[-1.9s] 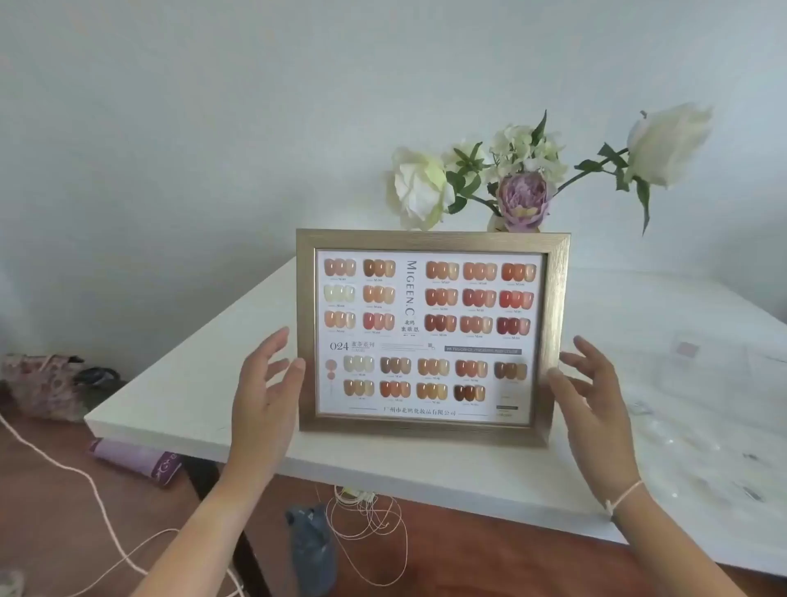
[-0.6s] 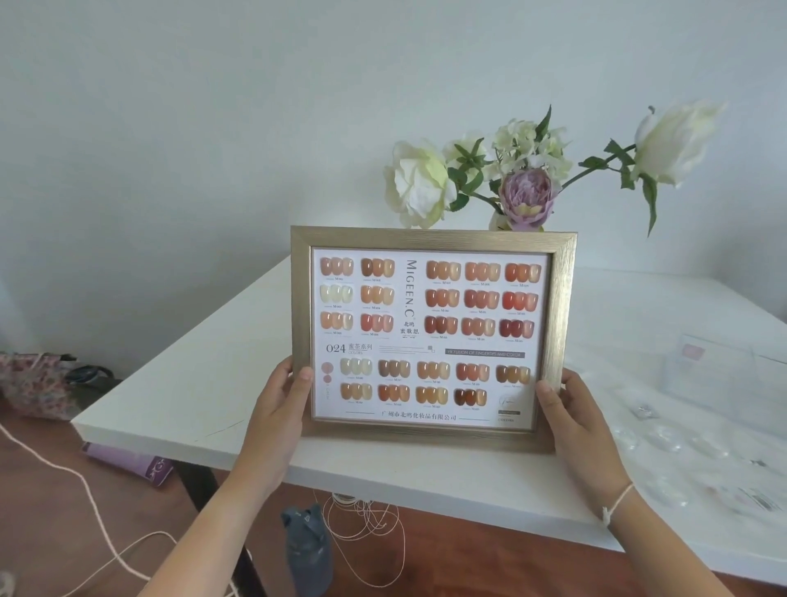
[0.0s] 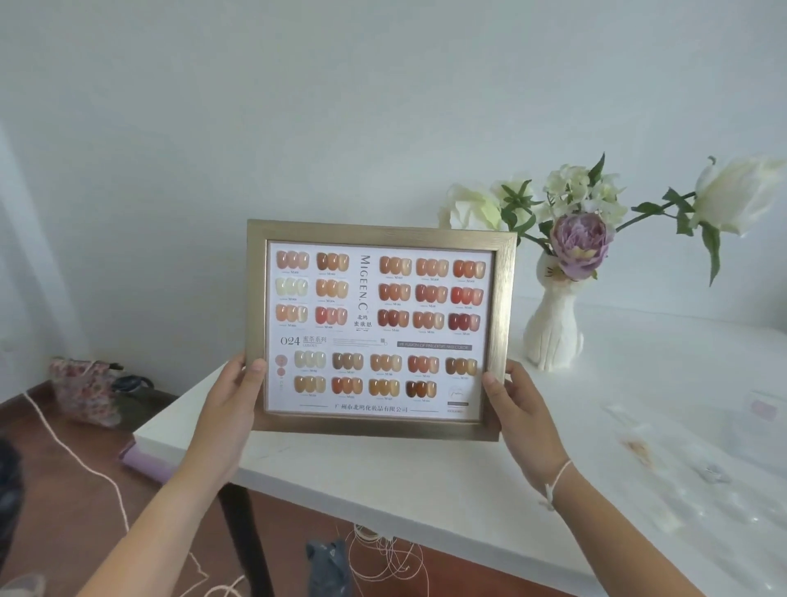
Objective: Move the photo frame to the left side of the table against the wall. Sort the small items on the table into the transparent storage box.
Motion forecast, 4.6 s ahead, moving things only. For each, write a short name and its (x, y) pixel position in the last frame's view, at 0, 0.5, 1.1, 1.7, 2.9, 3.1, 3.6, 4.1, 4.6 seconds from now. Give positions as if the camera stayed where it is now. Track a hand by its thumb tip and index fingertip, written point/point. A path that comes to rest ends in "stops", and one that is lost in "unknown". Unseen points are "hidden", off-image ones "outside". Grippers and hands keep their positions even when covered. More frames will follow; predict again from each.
gold photo frame with nail color chart: (378, 330) (314, 294) (352, 263) (396, 269) stops
left hand: (259, 357)/(271, 346) (219, 324)/(232, 314) (282, 284)/(292, 279) (332, 286)/(341, 281) (333, 291)/(332, 284) (327, 301)/(322, 289) (329, 331)/(327, 318) (359, 367)/(363, 352) (430, 388)/(434, 369)
right hand: (487, 371)/(478, 364) (400, 319)/(394, 322) (416, 279)/(416, 277) (451, 286)/(449, 281) (464, 296)/(470, 290) (470, 304)/(477, 295) (487, 339)/(490, 327) (507, 376)/(508, 362) (566, 392)/(556, 379)

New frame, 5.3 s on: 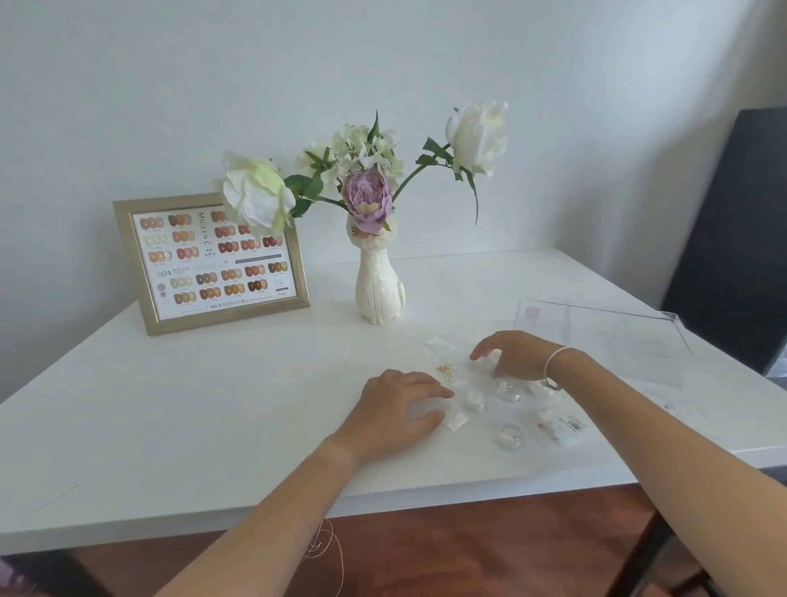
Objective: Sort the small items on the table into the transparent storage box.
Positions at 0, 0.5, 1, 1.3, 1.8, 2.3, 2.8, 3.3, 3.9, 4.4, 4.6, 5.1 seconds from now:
small clear packet of silver charms: (492, 362) (504, 344) (546, 304) (538, 318) (535, 342) (535, 342) (535, 342) (535, 342) (535, 342) hidden hidden hidden
small clear packet of dark metal charms: (450, 415) (424, 405) (439, 379) (480, 327) (533, 304) hidden hidden hidden hidden hidden hidden hidden
small clear packet of gold charms: (448, 370) (448, 370) (448, 370) (448, 370) (448, 370) (448, 370) (448, 370) (461, 369) (540, 302) (550, 337) stops
small clear packet of white charms: (438, 345) (438, 345) (438, 345) (438, 345) (438, 345) (438, 345) (438, 345) (430, 342) (433, 342) (503, 309) (533, 310) (533, 317)
left hand: (443, 407)/(454, 389) (438, 405)/(446, 407) (430, 355)/(441, 352) (474, 302)/(482, 301) (527, 279)/(532, 278) (469, 299)/(480, 298) (432, 344)/(443, 343) (430, 344)/(435, 337) (433, 342)/(438, 340) (498, 297)/(510, 295) (530, 293)/(542, 295) (533, 300)/(546, 303)
right hand: (497, 370)/(470, 358) (500, 346)/(480, 341) (550, 306)/(535, 299) (535, 323)/(531, 313) (568, 296)/(563, 291) (513, 322)/(501, 319) (448, 377)/(435, 358) (461, 377)/(456, 360) (533, 289)/(542, 290) (572, 301)/(560, 303) (585, 308)/(576, 310) (591, 346)/(584, 347)

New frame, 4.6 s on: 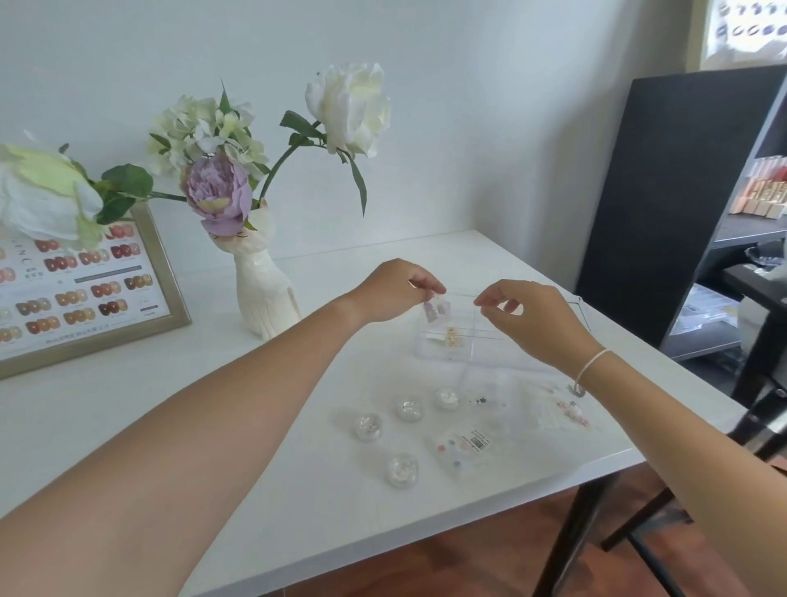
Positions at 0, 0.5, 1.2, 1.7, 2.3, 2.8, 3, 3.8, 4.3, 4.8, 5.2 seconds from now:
small clear packet of white charms: (437, 308) (440, 315) (435, 339) stops
small round clear jar: (446, 398) (446, 398) (446, 398) (456, 393) (518, 305) (515, 305) (513, 315) (510, 330) stops
small round clear jar: (409, 409) (409, 409) (409, 409) (413, 409) (444, 353) (484, 297) (486, 297) (487, 318) (487, 321) stops
small round clear jar: (402, 469) (402, 469) (402, 469) (402, 469) (402, 469) (402, 469) (402, 469) (402, 469) (402, 469) (405, 470) (464, 373)
left hand: (429, 290)/(443, 291) (436, 297)/(451, 298) (408, 371)/(419, 365) (427, 420)/(420, 405) (454, 365)/(452, 355) (493, 302)/(489, 298) (493, 303)/(490, 298) (497, 312)/(494, 306) (424, 338)/(428, 335) (383, 425)/(394, 411) (385, 429)/(390, 420)
right hand: (484, 305)/(474, 308) (492, 347)/(483, 350) (441, 405)/(434, 384) (449, 400)/(445, 387) (514, 308)/(513, 302) (505, 310)/(511, 306) (506, 314)/(511, 310) (520, 302)/(519, 309) (426, 416)/(428, 411) (390, 480)/(387, 454) (457, 382)/(458, 371)

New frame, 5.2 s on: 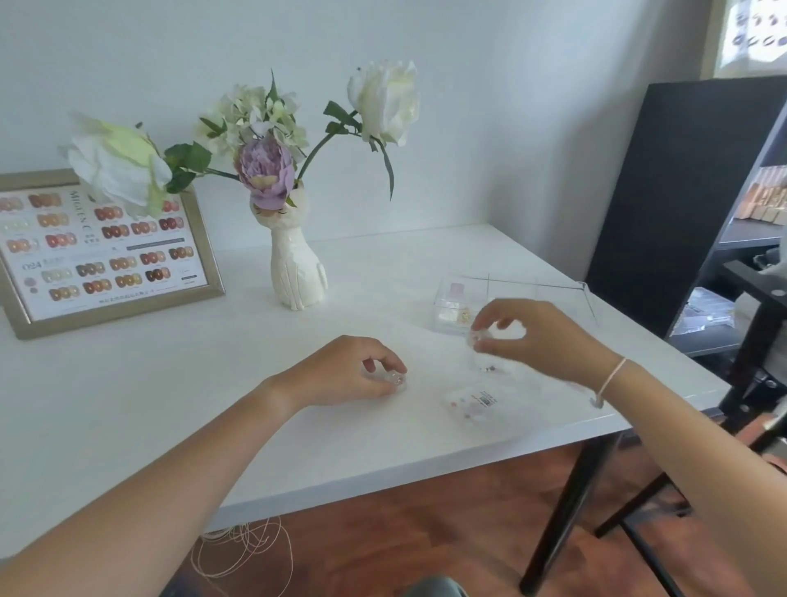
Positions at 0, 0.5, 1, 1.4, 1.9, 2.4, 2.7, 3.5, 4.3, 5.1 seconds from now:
small round clear jar: (477, 337) (526, 291) (522, 306) (518, 320) stops
small round clear jar: (395, 378) (465, 314) (503, 288) (505, 295) (500, 307) (498, 317) stops
clear packet of pink beads: (571, 377) (571, 377) (571, 377) (571, 377) (571, 377) (571, 377) (571, 377) (579, 374) (564, 309) (555, 331)
clear packet with a few dark beads: (492, 368) (492, 368) (492, 368) (492, 368) (492, 368) (492, 368) (492, 368) (476, 369) (460, 364) (439, 325)
left hand: (405, 383)/(409, 375) (471, 314)/(473, 311) (509, 290)/(506, 287) (510, 300)/(509, 297) (505, 307)/(506, 302) (511, 299)/(517, 299) (499, 352)/(504, 348) (474, 355)/(480, 347) (463, 341)/(464, 339) (438, 304)/(435, 301)
right hand: (471, 343)/(472, 334) (520, 293)/(527, 288) (517, 310)/(519, 303) (528, 290)/(533, 290) (539, 286)/(540, 286) (572, 325)/(580, 325) (564, 376)/(555, 354) (564, 358)/(568, 347) (589, 289)/(586, 291) (483, 418)/(480, 384)

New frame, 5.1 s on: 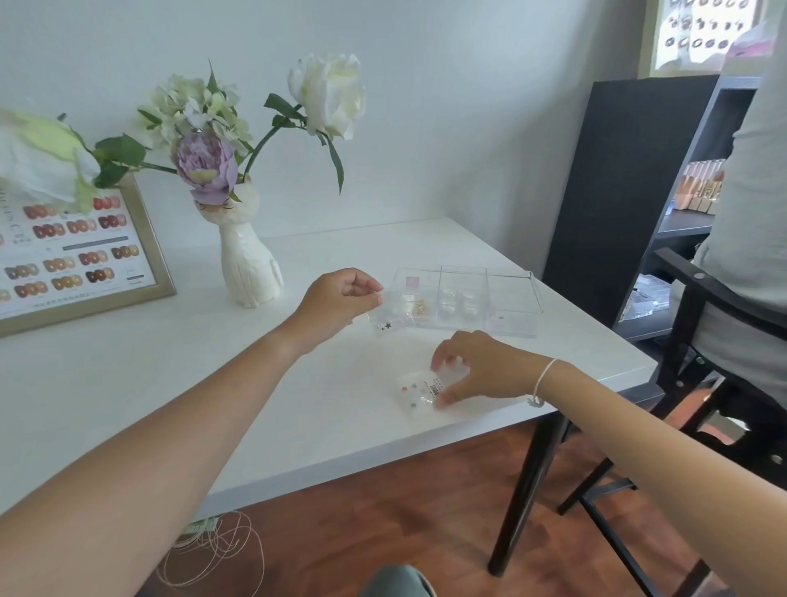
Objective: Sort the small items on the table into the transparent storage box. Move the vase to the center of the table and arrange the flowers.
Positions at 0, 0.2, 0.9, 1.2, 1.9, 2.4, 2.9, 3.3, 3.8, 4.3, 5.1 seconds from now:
transparent storage box: (464, 300) (464, 300) (464, 300) (464, 300) (464, 300) (465, 298) (459, 293) (424, 255) (396, 231) stops
small clear packet of gold charms: (419, 306) (419, 306) (419, 306) (419, 306) (419, 306) (421, 307) (417, 304) (390, 267) (367, 242) stops
small clear packet of white charms: (405, 306) (405, 306) (405, 306) (405, 306) (405, 306) (409, 305) (405, 302) (379, 265) (358, 241) stops
small round clear jar: (469, 309) (469, 309) (469, 309) (469, 309) (469, 309) (470, 309) (465, 305) (431, 263) hidden hidden hidden
small round clear jar: (446, 306) (446, 306) (446, 306) (446, 306) (446, 306) (450, 306) (444, 303) (414, 261) hidden hidden hidden
clear packet of pink beads: (502, 319) (502, 319) (502, 319) (502, 319) (502, 319) (497, 317) (491, 314) (457, 266) (420, 234) (420, 229) hidden
clear packet with a few dark beads: (385, 316) (396, 311) (510, 274) (506, 294) (503, 306) (502, 299) (494, 293) (456, 251) hidden hidden hidden
clear packet of colored beads with barcode: (422, 391) (438, 374) (577, 246) (571, 248) (517, 294) (518, 305) (511, 300) (472, 256) hidden hidden hidden
left hand: (384, 296)/(381, 292) (394, 289)/(391, 286) (507, 254)/(505, 253) (508, 272)/(507, 270) (410, 265)/(407, 252) (407, 296)/(392, 274) (402, 300)/(391, 278) (378, 262)/(364, 246) (359, 236)/(346, 228) (364, 231)/(363, 228) (351, 263)/(339, 249)
right hand: (429, 404)/(428, 372) (445, 383)/(449, 364) (587, 249)/(590, 241) (582, 250)/(585, 250) (529, 287)/(543, 293) (507, 307)/(536, 283) (499, 309)/(507, 290) (465, 265)/(478, 243) (428, 234)/(439, 215) (427, 229)/(439, 212) (423, 257)/(432, 234)

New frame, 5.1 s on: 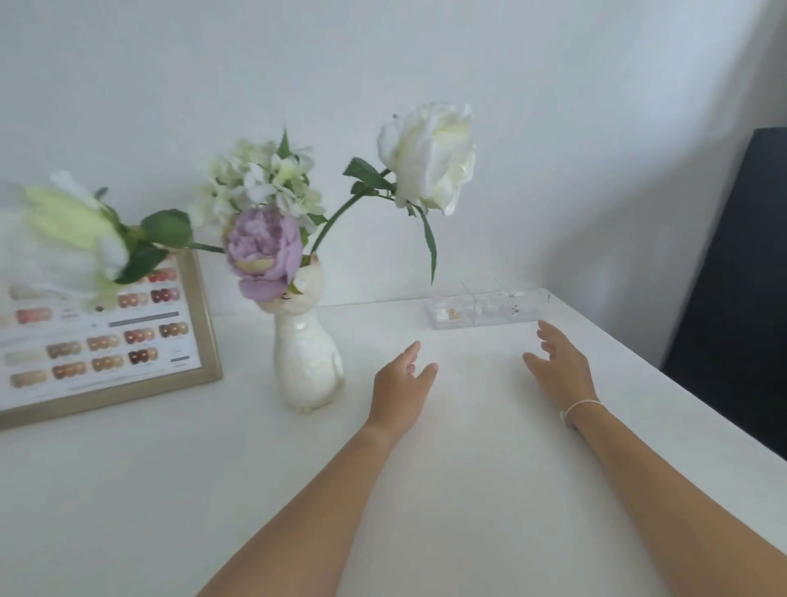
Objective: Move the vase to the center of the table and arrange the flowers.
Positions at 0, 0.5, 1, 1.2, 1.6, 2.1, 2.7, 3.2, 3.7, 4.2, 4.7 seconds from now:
white cat vase with flowers: (304, 335) (304, 335) (304, 335) (304, 335) (322, 328) (352, 312) (353, 308) (353, 304) (351, 302) (351, 303) (333, 299)
left hand: (433, 362)/(417, 338) (311, 427)/(315, 419) (266, 386)/(256, 353) (277, 377)/(271, 342) (302, 361)/(299, 335) (336, 346)/(333, 321) (341, 340)/(336, 317) (342, 336)/(336, 312) (344, 334)/(335, 313) (342, 335)/(333, 313) (214, 289)/(189, 266)
right hand: (528, 353)/(539, 321) (423, 410)/(442, 368) (308, 385)/(346, 340) (309, 374)/(338, 335) (338, 364)/(345, 339) (374, 344)/(373, 324) (376, 340)/(375, 317) (378, 337)/(379, 313) (378, 337)/(380, 310) (376, 337)/(381, 309) (456, 241)/(482, 218)

